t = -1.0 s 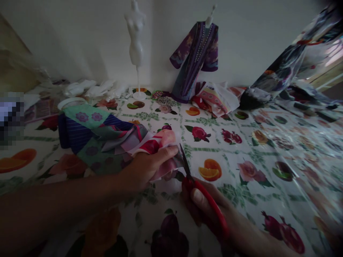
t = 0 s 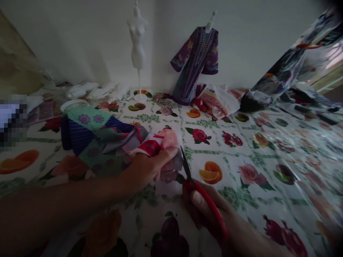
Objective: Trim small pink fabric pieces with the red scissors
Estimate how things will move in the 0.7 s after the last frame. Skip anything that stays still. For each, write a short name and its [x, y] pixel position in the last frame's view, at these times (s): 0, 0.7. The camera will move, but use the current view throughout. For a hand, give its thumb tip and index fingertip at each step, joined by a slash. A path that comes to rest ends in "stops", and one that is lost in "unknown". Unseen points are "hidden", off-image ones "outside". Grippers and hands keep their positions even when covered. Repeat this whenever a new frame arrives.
left hand: [178, 147]/[159, 173] [180, 150]/[172, 156]

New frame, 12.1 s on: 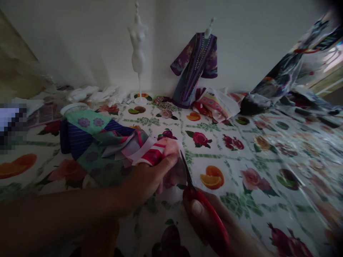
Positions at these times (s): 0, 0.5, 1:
right hand: [189, 205]/[190, 221] [188, 198]/[192, 222] [188, 195]/[195, 222]

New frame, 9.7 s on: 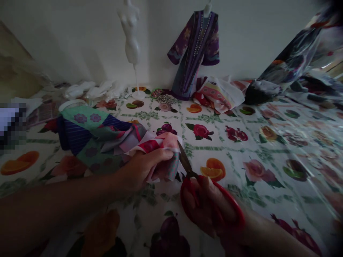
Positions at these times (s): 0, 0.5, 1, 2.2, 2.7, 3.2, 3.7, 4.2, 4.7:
red-handled scissors: [197, 183] [199, 183] [202, 180] [211, 171] [206, 175] [199, 179] [199, 180] stops
small pink patterned fabric piece: [162, 148] [163, 151] [166, 155] [172, 143] [169, 143] [164, 144] [163, 143] [162, 143] [160, 142]
left hand: [175, 152]/[167, 166] [169, 149]/[171, 158] [171, 144]/[163, 161] [181, 154]/[178, 169] [171, 139]/[171, 143] [174, 144]/[170, 144] [174, 145]/[174, 144] [175, 142]/[175, 142] [171, 146]/[170, 151]
right hand: [200, 173]/[195, 213] [204, 174]/[198, 217] [212, 165]/[200, 207] [226, 158]/[205, 198] [219, 165]/[205, 209] [202, 173]/[196, 212] [200, 177]/[196, 211] [203, 176]/[192, 208] [198, 178]/[192, 208]

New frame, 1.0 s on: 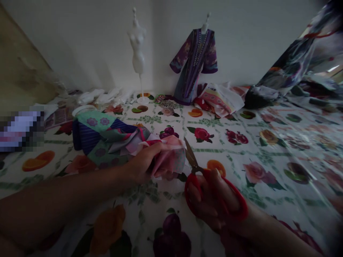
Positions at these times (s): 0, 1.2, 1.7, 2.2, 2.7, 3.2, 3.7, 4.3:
red-handled scissors: [201, 177] [209, 169] [205, 173] [199, 177] [199, 178] [198, 178] [197, 179] [195, 183]
small pink patterned fabric piece: [168, 155] [173, 144] [171, 144] [167, 145] [166, 144] [164, 144] [163, 143] [162, 142]
left hand: [173, 145]/[165, 161] [182, 153]/[179, 167] [173, 140]/[172, 143] [175, 144]/[172, 145] [176, 145]/[175, 144] [176, 143]/[176, 143] [173, 146]/[172, 152] [178, 145]/[173, 158]
right hand: [210, 164]/[199, 202] [223, 158]/[204, 194] [216, 163]/[204, 204] [201, 170]/[196, 208] [200, 175]/[196, 207] [202, 174]/[192, 205] [197, 176]/[192, 205] [197, 182]/[202, 216]

